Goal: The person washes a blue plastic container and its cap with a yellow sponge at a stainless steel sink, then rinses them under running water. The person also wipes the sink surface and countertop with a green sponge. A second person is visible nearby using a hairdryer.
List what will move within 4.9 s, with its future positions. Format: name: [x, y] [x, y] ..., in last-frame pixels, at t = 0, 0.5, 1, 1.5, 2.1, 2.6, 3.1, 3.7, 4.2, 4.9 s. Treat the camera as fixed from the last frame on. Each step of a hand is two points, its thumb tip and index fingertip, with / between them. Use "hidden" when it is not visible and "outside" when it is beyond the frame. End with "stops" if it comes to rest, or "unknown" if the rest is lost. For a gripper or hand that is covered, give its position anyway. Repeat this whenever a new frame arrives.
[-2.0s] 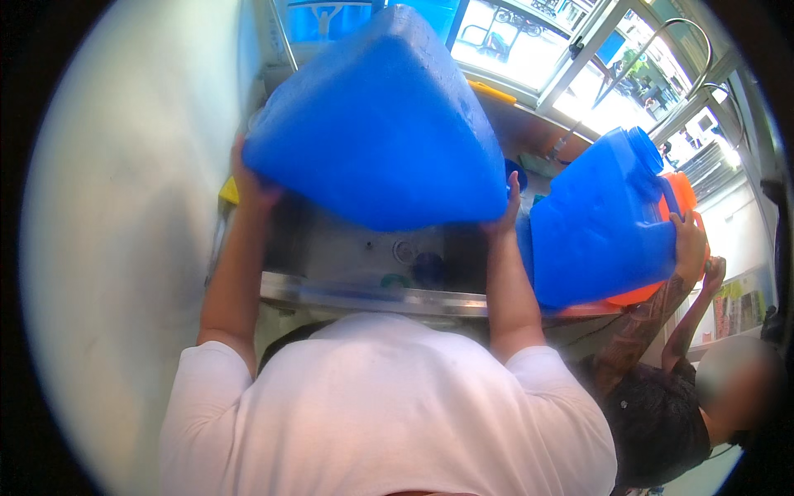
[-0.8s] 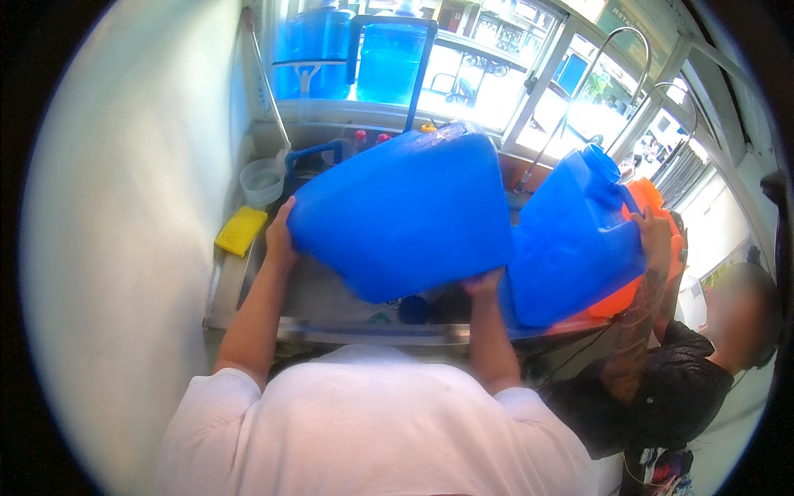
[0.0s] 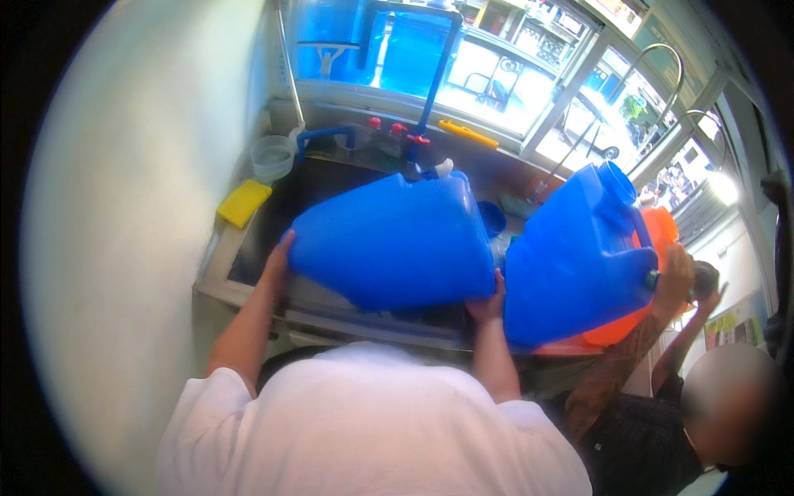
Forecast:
large blue plastic water container: [397, 243] [395, 250] [394, 247] [388, 250] [385, 219] [405, 180] [408, 159] [371, 213] [383, 214] [388, 197]
left hand: [290, 231]/[301, 234] [285, 243]/[293, 248] [285, 243]/[290, 250] [281, 235]/[291, 246] [264, 201]/[275, 200] [278, 151]/[295, 157] [284, 137]/[301, 148] [270, 223]/[293, 233] [279, 214]/[294, 224] [254, 190]/[282, 180]
right hand: [500, 270]/[476, 260] [501, 276]/[476, 266] [497, 272]/[474, 264] [491, 267]/[465, 265] [494, 227]/[476, 230] [527, 200]/[491, 205] [532, 155]/[507, 170] [473, 182]/[474, 207] [485, 203]/[480, 222] [529, 173]/[510, 172]

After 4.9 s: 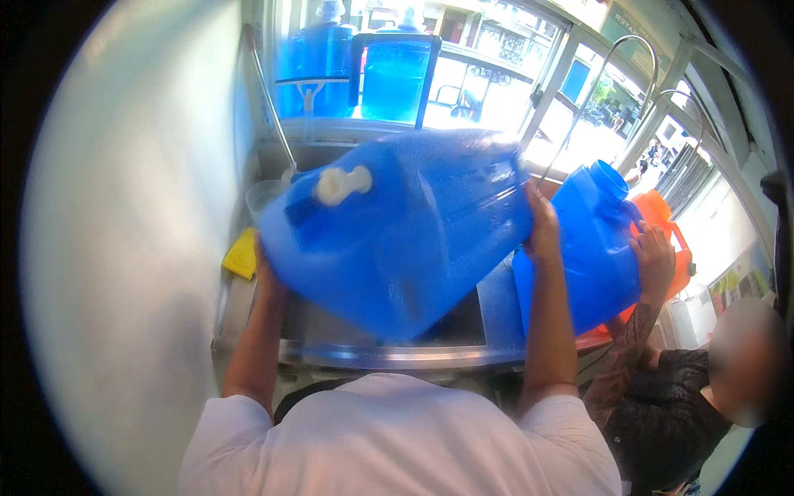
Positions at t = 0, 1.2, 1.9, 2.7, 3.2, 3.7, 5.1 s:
large blue plastic water container: [397, 231] [399, 250] [399, 202] [401, 240] [401, 253] [414, 218] [397, 285]
left hand: [258, 239]/[284, 225] [287, 265]/[307, 265] [262, 248]/[288, 237] [279, 262]/[302, 255] [267, 251]/[292, 237] [235, 211]/[255, 186] [357, 260]/[346, 207]
right hand: [529, 189]/[509, 188] [506, 235]/[495, 243] [537, 198]/[516, 192] [527, 228]/[509, 224] [544, 236]/[527, 223] [526, 264]/[496, 249] [415, 285]/[431, 237]

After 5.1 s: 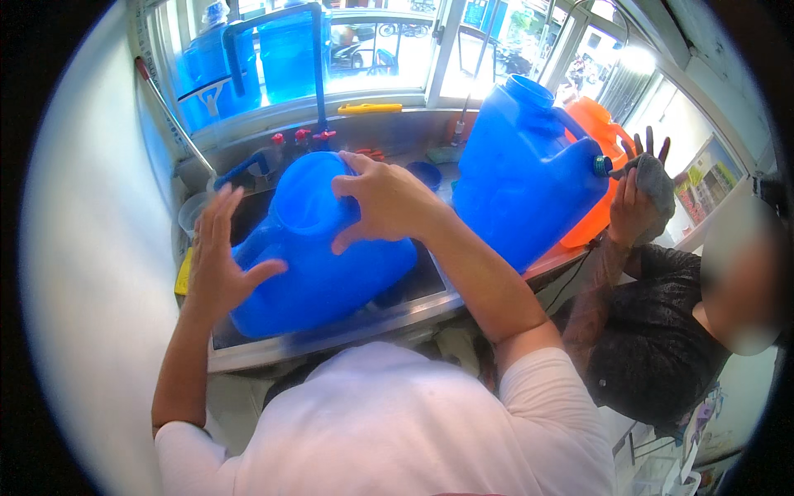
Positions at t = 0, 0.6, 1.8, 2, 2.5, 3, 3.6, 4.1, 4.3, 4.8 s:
large blue plastic water container: [320, 254] [289, 246] [375, 127] [400, 133] [407, 123] [403, 125] [413, 127] [410, 120] [412, 121] [404, 120]
left hand: [273, 242]/[244, 194] [248, 272]/[232, 262] [371, 69]/[355, 49] [407, 73]/[391, 60] [424, 45]/[401, 35] [383, 117]/[329, 90] [373, 128]/[340, 91] [372, 147]/[348, 119] [371, 143]/[342, 112] [350, 220]/[328, 183]
right hand: [337, 250]/[341, 196] [391, 190]/[401, 172] [434, 232]/[437, 219] [427, 248]/[431, 236] [419, 255]/[425, 242] [417, 257]/[424, 244] [422, 253]/[428, 240] [425, 249]/[429, 239] stops

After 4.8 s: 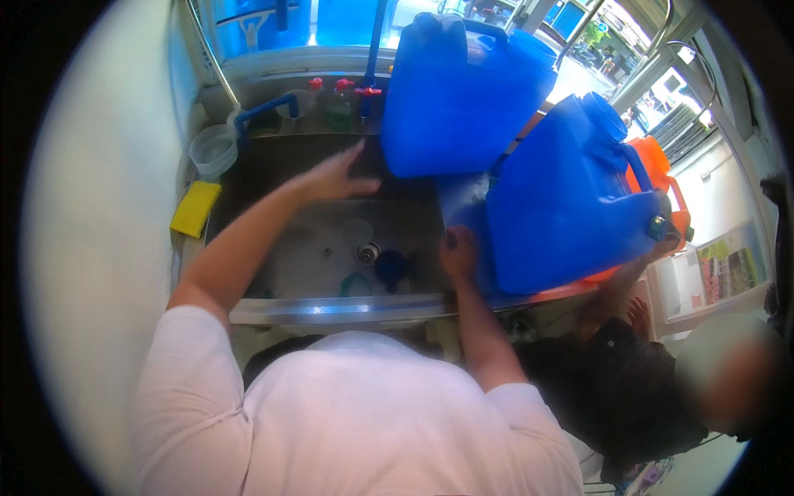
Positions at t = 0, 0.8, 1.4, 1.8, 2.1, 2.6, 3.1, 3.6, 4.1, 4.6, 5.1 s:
round blue cap with a label: [391, 267] [386, 269] [388, 267] [355, 253] [250, 260] [241, 262] [237, 260] [222, 239] [281, 231] [295, 246] [288, 221]
yellow sponge with green scouring side: [196, 208] [196, 208] [196, 208] [196, 208] [196, 208] [196, 206] [197, 119] [224, 150] [290, 215] [309, 244] [300, 234]
left hand: [374, 193]/[360, 145] [263, 287]/[252, 278] [264, 292]/[256, 292] [267, 289]/[258, 284] [273, 283]/[229, 244] [275, 278]/[229, 237] [272, 271]/[225, 237] [202, 236]/[228, 215] [264, 204]/[302, 203] [280, 215]/[309, 222] [273, 203]/[303, 207]
right hand: [445, 238]/[451, 231] [381, 274]/[381, 267] [377, 279]/[379, 276] [352, 247]/[352, 236] [260, 235]/[258, 220] [205, 230]/[198, 219] [207, 121]/[209, 118] [247, 136]/[247, 131] [295, 237]/[292, 207] [304, 226]/[306, 222] [290, 230]/[298, 225]

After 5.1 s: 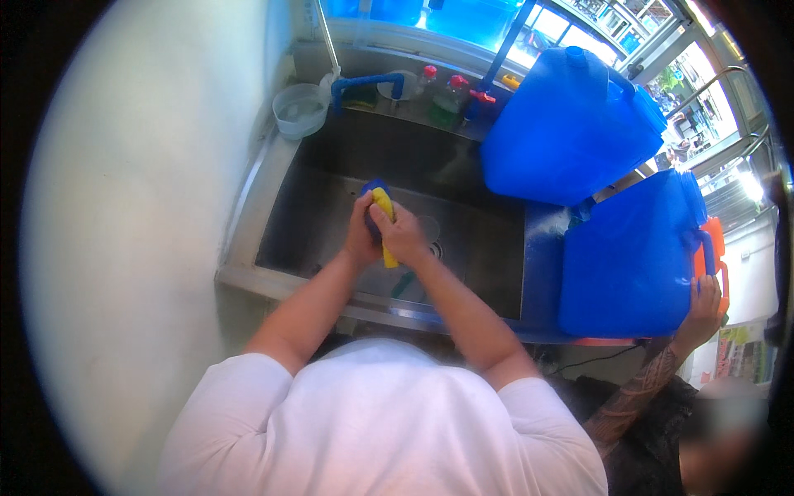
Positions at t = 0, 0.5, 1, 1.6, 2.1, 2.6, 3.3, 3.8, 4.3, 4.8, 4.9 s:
round blue cap with a label: [375, 208] [381, 204] [367, 214] [372, 232] [368, 218] [380, 213] [374, 199] [370, 233] [399, 231] [413, 228] [416, 224]
yellow sponge with green scouring side: [386, 226] [393, 226] [387, 237] [382, 223] [359, 229] [419, 214] [369, 215] [377, 225] [412, 202] [426, 206] [428, 208]
left hand: [362, 185]/[392, 197] [367, 181]/[391, 195] [354, 183]/[383, 198] [364, 205]/[388, 215] [356, 189]/[382, 206] [348, 192]/[375, 193] [356, 189]/[386, 191] [359, 201]/[384, 205] [385, 191]/[401, 213] [408, 204]/[412, 222] [406, 207]/[415, 224]
right hand: [375, 219]/[382, 214] [374, 227]/[381, 220] [365, 235]/[373, 224] [379, 224]/[381, 209] [360, 229]/[366, 217] [403, 188]/[408, 197] [370, 216]/[373, 197] [379, 213]/[377, 197] [416, 185]/[420, 196] [425, 188]/[425, 192] [433, 187]/[430, 192]

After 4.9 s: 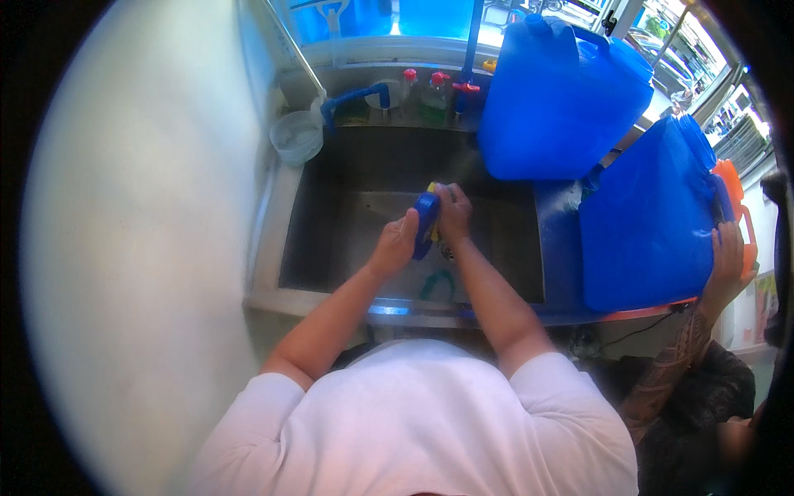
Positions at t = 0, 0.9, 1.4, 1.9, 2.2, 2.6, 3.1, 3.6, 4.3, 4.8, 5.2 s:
round blue cap with a label: [424, 224] [402, 254] [411, 221] [411, 232] [412, 219] [407, 241] [405, 239] [394, 231] [388, 249] [409, 266] [409, 266]
yellow sponge with green scouring side: [433, 207] [379, 233] [428, 215] [428, 219] [431, 216] [421, 227] [422, 224] [417, 219] [449, 264] [454, 256] [442, 249]
left hand: [410, 210]/[425, 225] [413, 248]/[414, 229] [423, 253]/[421, 236] [419, 251]/[420, 232] [420, 254]/[420, 234] [413, 255]/[419, 232] [414, 251]/[416, 234] [403, 241]/[404, 224] [387, 244]/[377, 239] [395, 263]/[378, 257] [397, 256]/[385, 247]
right hand: [435, 186]/[433, 191] [391, 203]/[400, 201] [421, 188]/[417, 189] [412, 196]/[415, 197] [432, 185]/[428, 191] [398, 210]/[402, 205] [407, 198]/[411, 197] [403, 191]/[402, 196] [441, 263]/[444, 243] [445, 258]/[450, 245] [442, 250]/[437, 238]

